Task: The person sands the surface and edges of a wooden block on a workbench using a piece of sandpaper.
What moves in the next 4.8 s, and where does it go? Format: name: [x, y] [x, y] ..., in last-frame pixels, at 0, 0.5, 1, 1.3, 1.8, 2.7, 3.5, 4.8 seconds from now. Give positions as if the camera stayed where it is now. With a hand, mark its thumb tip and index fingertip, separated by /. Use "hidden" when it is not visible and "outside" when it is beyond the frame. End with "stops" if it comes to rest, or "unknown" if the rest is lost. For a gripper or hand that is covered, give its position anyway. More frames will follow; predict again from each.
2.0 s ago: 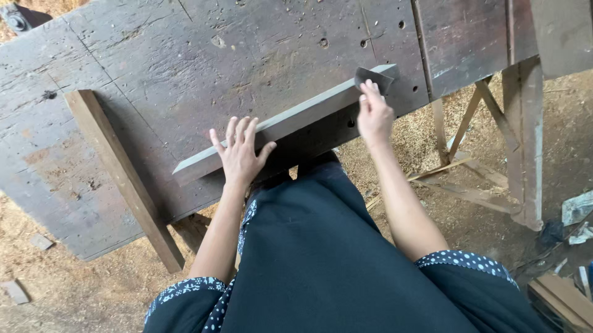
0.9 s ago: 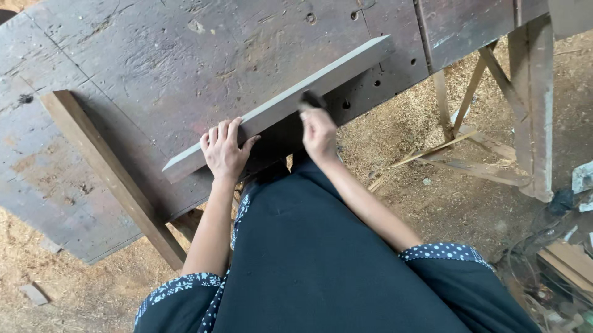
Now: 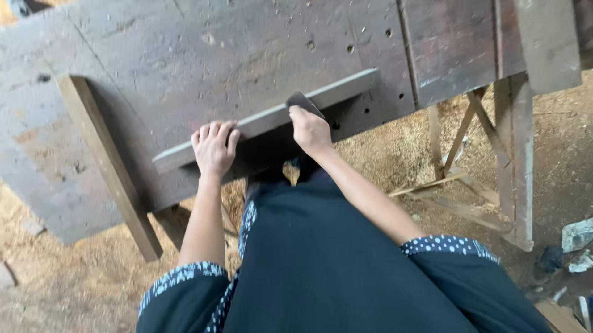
dark piece of sandpaper: [303, 105] [301, 99] [331, 88] [295, 110] [283, 108] [323, 80] [354, 71] [328, 86]
left hand: [238, 131]/[234, 122] [247, 144]/[232, 123] [247, 144]/[234, 124] [245, 138]/[234, 125] [243, 137]/[233, 123] [245, 140]/[231, 122] [235, 141]/[224, 120] [231, 143]/[222, 120]
right hand: [293, 115]/[293, 114] [305, 115]/[302, 112] [334, 101]/[329, 102] [305, 120]/[301, 118] [294, 119]/[289, 117] [316, 95]/[316, 93] [348, 86]/[344, 72] [327, 100]/[318, 94]

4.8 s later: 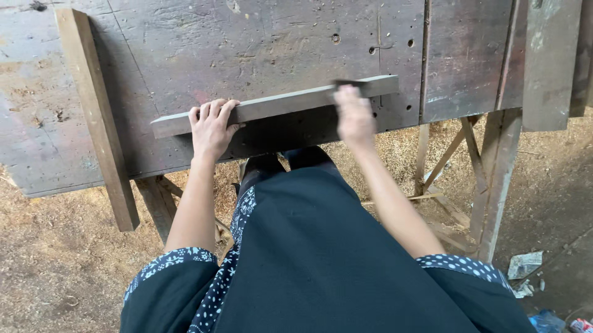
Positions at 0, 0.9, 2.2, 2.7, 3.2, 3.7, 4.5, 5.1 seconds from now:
dark piece of sandpaper: [349, 89] [386, 81] [360, 91] [316, 103] [298, 99] [332, 100] [316, 109] [353, 95]
left hand: [239, 127]/[234, 102] [238, 130]/[233, 105] [255, 126]/[247, 105] [255, 126]/[247, 105] [256, 123]/[249, 103] [256, 125]/[249, 105] [257, 128]/[248, 107] [253, 128]/[244, 108]
right hand: [345, 103]/[337, 95] [368, 92]/[367, 78] [347, 104]/[341, 97] [327, 119]/[310, 112] [299, 117]/[292, 104] [322, 113]/[318, 100] [318, 125]/[306, 117] [347, 110]/[343, 98]

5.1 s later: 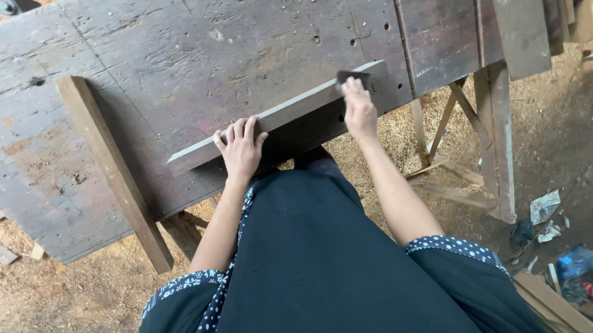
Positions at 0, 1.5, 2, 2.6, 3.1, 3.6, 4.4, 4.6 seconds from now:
dark piece of sandpaper: [352, 80] [338, 86] [306, 110] [298, 112] [352, 83] [368, 75] [335, 92] [361, 75]
right hand: [349, 96]/[343, 85] [338, 99]/[331, 94] [319, 123]/[308, 112] [311, 127]/[300, 117] [346, 96]/[341, 86] [360, 88]/[356, 80] [344, 108]/[333, 100] [356, 95]/[350, 83]

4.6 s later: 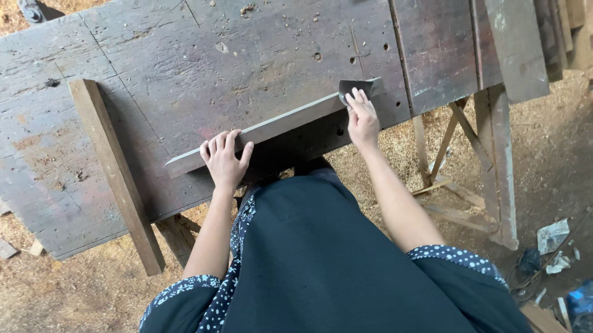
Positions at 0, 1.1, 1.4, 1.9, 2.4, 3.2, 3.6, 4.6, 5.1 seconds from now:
dark piece of sandpaper: [355, 91] [311, 109] [356, 87] [359, 85] [340, 94] [347, 92] [348, 88] [318, 98] [297, 106]
left hand: [251, 144]/[237, 133] [251, 144]/[237, 131] [252, 144]/[238, 129] [255, 143]/[238, 128] [253, 144]/[237, 129] [257, 140]/[241, 119] stops
right hand: [350, 109]/[344, 98] [314, 126]/[305, 116] [346, 101]/[342, 91] [352, 100]/[349, 89] [335, 108]/[332, 96] [341, 106]/[337, 93] [340, 105]/[335, 95] [316, 112]/[310, 102] [297, 120]/[290, 111]

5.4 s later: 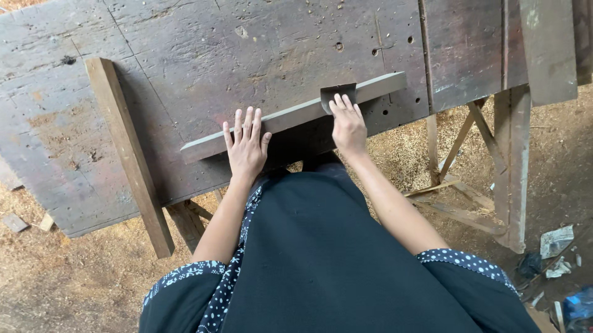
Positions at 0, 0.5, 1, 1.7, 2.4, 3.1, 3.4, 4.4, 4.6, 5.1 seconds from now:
dark piece of sandpaper: [338, 96] [358, 94] [352, 90] [288, 114] [349, 89] [316, 106] [303, 107] [289, 117] [332, 95] [332, 95]
left hand: [269, 133]/[257, 110] [266, 136]/[254, 113] [267, 136]/[256, 113] [259, 135]/[245, 113] stops
right hand: [333, 113]/[327, 103] [353, 111]/[349, 99] [349, 105]/[344, 94] [298, 129]/[286, 123] [343, 105]/[335, 98] [324, 119]/[315, 112] [305, 125]/[300, 116] [305, 131]/[293, 125] [330, 110]/[322, 101] [330, 109]/[324, 100]

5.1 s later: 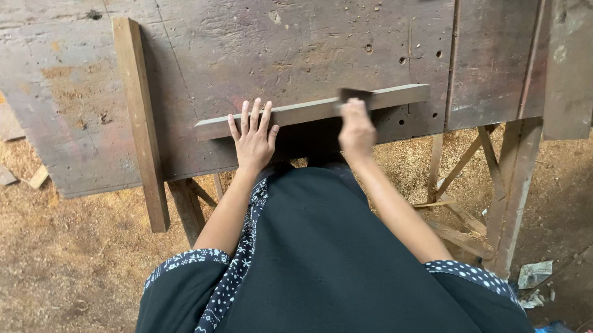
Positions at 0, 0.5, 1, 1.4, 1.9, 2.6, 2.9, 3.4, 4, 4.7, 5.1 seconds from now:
dark piece of sandpaper: [355, 99] [354, 95] [328, 99] [348, 95] [324, 102] [379, 99] [325, 111] [334, 111] [373, 100] [327, 99] [329, 99]
right hand: [350, 113]/[346, 103] [347, 107]/[344, 101] [326, 115]/[319, 109] [344, 107]/[338, 100] [326, 123]/[318, 113] [370, 110]/[365, 105] [329, 126]/[322, 120] [334, 127]/[334, 120] [357, 103]/[362, 109] [316, 108]/[322, 113] [319, 107]/[326, 114]

